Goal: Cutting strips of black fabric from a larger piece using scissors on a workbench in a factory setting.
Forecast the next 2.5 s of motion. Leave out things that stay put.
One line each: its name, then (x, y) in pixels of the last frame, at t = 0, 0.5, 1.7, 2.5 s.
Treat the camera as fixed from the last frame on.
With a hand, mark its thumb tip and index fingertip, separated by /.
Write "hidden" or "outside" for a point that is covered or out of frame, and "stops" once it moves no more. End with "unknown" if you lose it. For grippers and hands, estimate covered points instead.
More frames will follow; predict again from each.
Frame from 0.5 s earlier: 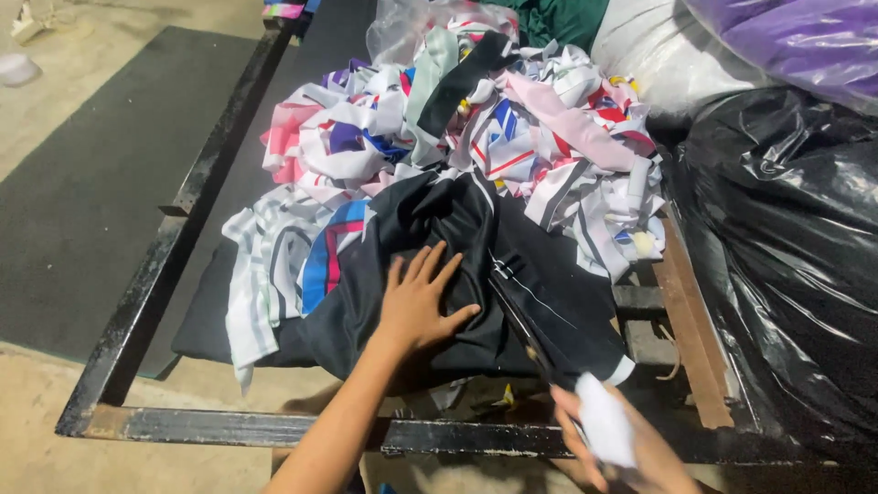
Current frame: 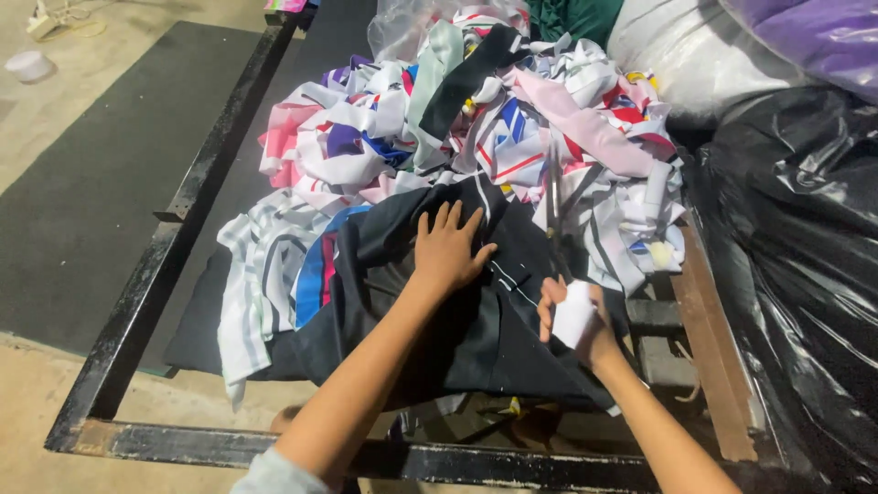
large scissors with white-wrapped handle: (558, 254) (613, 324) (524, 341) (516, 328)
left hand: (493, 247)/(479, 212) (513, 230)/(492, 183) (505, 358)/(487, 283) (502, 359)/(487, 284)
right hand: (548, 281)/(546, 306) (594, 364)/(632, 399) (514, 363)/(526, 415) (503, 344)/(512, 392)

